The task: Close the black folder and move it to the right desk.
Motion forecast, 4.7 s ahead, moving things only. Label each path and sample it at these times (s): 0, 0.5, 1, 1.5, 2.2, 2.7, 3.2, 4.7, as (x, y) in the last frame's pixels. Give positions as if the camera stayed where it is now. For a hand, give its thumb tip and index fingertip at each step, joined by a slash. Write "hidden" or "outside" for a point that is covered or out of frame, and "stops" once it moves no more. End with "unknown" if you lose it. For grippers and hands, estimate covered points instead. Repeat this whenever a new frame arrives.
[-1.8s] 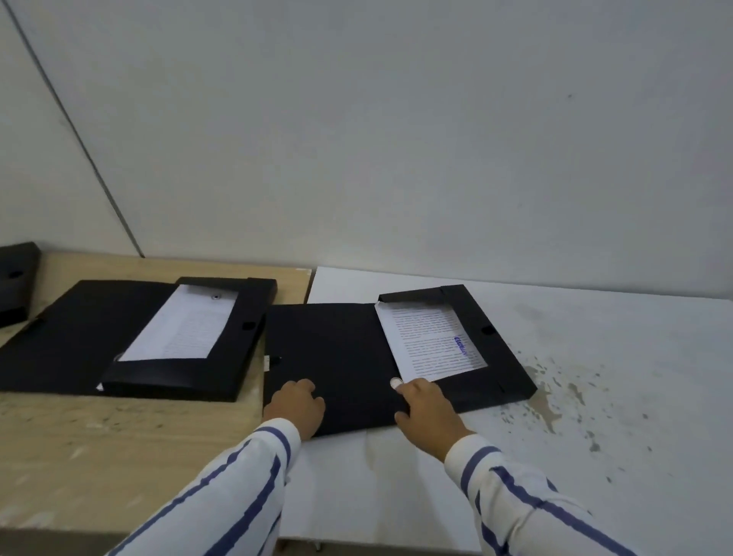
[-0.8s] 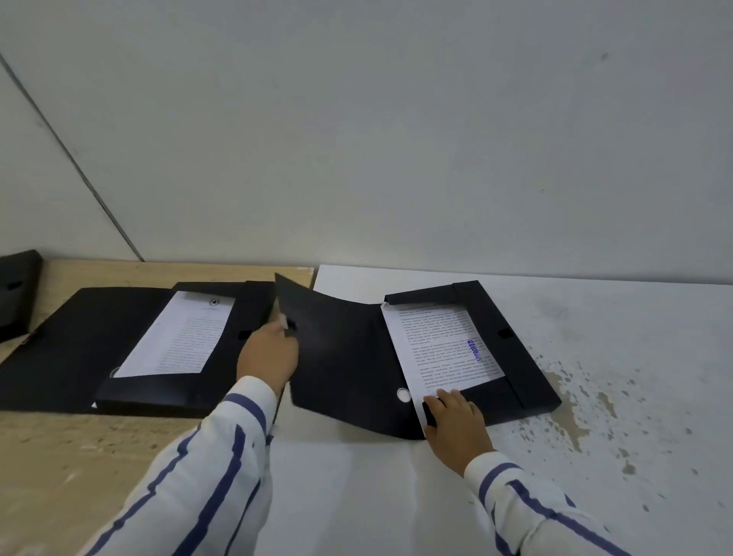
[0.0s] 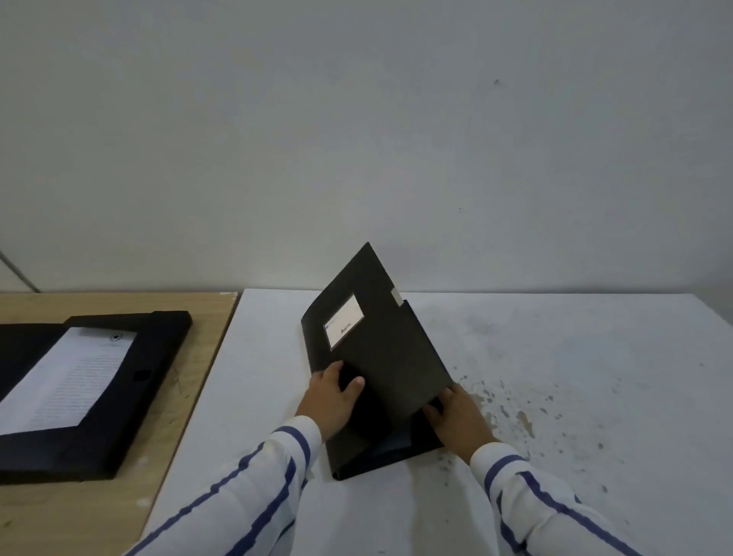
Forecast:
black box folder: (380, 361) (381, 385) (373, 388) (373, 388) (429, 376) (518, 366) (523, 364) (551, 306)
left hand: (362, 375)/(341, 361) (371, 391)/(339, 373) (370, 399)/(340, 376) (367, 404)/(325, 395) (432, 384)/(401, 364) (555, 363)/(517, 347) (568, 356)/(521, 339) (354, 478)/(324, 444)
right hand: (427, 404)/(427, 401) (449, 367)/(444, 363) (435, 388)/(435, 360) (443, 394)/(452, 378) (505, 397)/(509, 387) (626, 373)/(624, 362) (639, 365)/(636, 357) (374, 469)/(370, 427)

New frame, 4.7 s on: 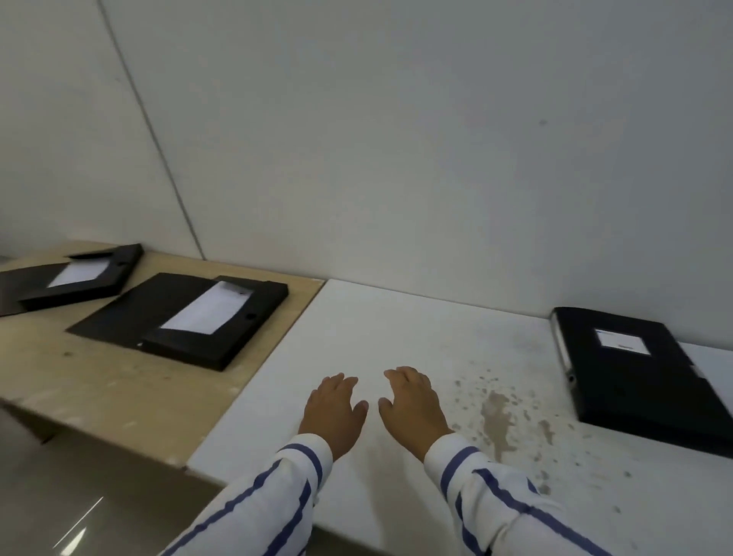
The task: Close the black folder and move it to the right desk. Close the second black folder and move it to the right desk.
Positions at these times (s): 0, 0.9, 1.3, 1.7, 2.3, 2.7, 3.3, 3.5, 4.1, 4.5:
black box folder: (186, 315) (186, 315) (186, 315) (186, 321) (186, 317) (174, 300) (213, 306) (221, 315) (224, 324) (222, 322)
left hand: (365, 396)/(351, 373) (144, 358)/(137, 351) (116, 338)/(111, 336) (95, 328)/(89, 327) (83, 309)/(82, 322) (94, 255)/(90, 260) (189, 285)/(192, 294) (200, 303)/(195, 301) (206, 321)/(195, 302) (198, 320)/(193, 304)
right hand: (380, 393)/(387, 368) (164, 352)/(170, 339) (151, 344)/(157, 331) (143, 342)/(155, 329) (142, 344)/(159, 330) (143, 333)/(164, 320) (212, 301)/(216, 307) (233, 294)/(230, 302) (236, 326)/(255, 316) (231, 324)/(255, 315)

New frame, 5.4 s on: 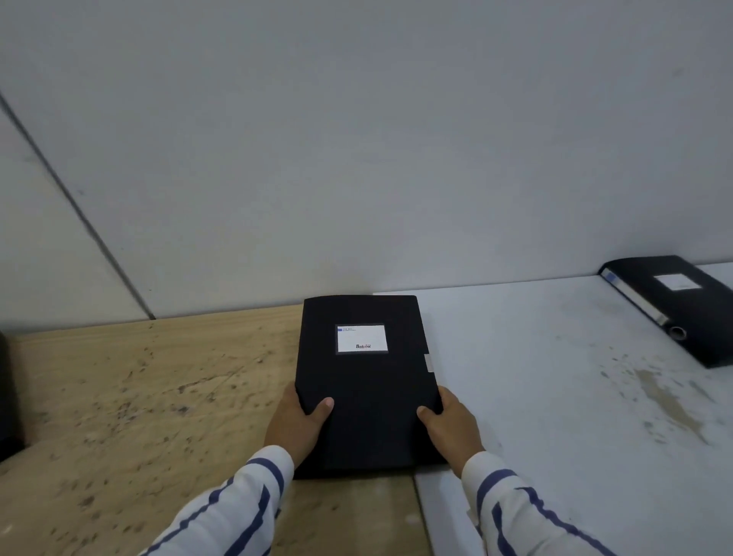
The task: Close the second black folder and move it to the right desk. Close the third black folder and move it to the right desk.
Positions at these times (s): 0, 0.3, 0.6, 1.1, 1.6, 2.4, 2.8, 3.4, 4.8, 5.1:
black box folder: (366, 381) (460, 367) (534, 350) (589, 330) (588, 329) (589, 323) (589, 323) (589, 323) hidden hidden
left hand: (331, 395)/(309, 382) (439, 379)/(413, 371) (525, 355)/(494, 350) (587, 332)/(552, 328) (595, 332)/(555, 329) (586, 333)/(544, 317) (526, 352)/(493, 333) (302, 504)/(262, 468) outside outside
right hand: (420, 404)/(422, 391) (523, 379)/(519, 369) (603, 361)/(594, 350) (658, 337)/(649, 331) (660, 331)/(655, 325) (610, 338)/(603, 320) (546, 355)/(538, 334) (340, 497)/(329, 449) outside outside

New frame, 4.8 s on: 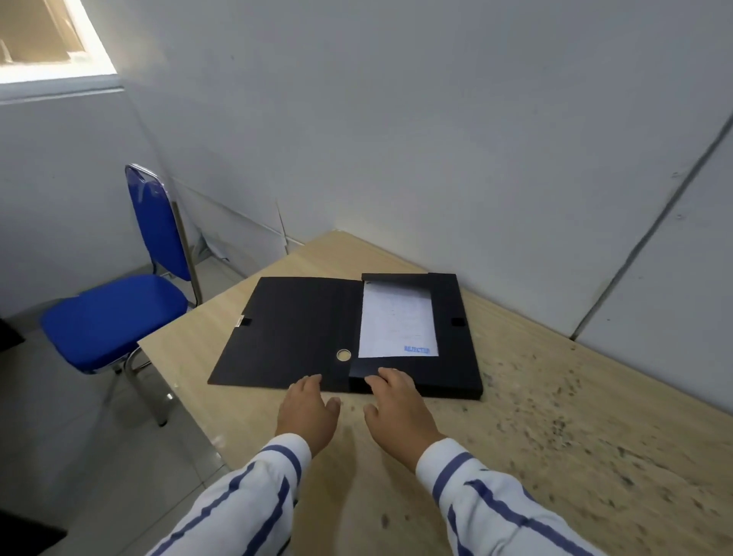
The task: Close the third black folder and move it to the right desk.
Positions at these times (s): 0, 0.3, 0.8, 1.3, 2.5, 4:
black box folder: (353, 334) (353, 334) (358, 336) (355, 326) (419, 339) (434, 358)
left hand: (336, 396)/(317, 374) (284, 361)/(272, 349) (244, 341)/(230, 342) (232, 290)/(237, 298) (395, 338)/(386, 318) (397, 370)/(379, 362)
right hand: (366, 400)/(367, 372) (310, 375)/(315, 353) (306, 373)/(320, 350) (308, 357)/(322, 338) (469, 347)/(469, 327) (491, 399)/(500, 383)

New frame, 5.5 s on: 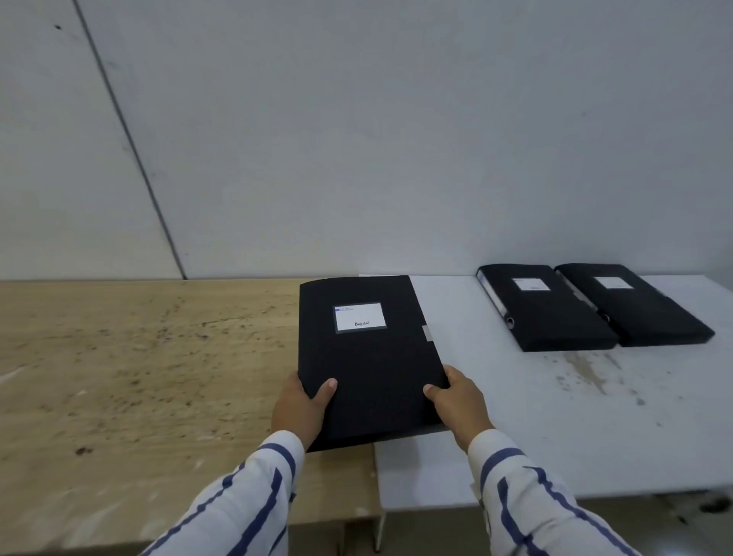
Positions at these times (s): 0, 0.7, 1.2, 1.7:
black box folder: (369, 359) (440, 324) (451, 306) (451, 307)
left hand: (332, 377)/(314, 374) (414, 333)/(395, 334) (430, 314)/(408, 317) (431, 315)/(406, 315)
right hand: (429, 384)/(428, 373) (486, 345)/(486, 338) (492, 323)/(494, 316) (491, 324)/(499, 316)

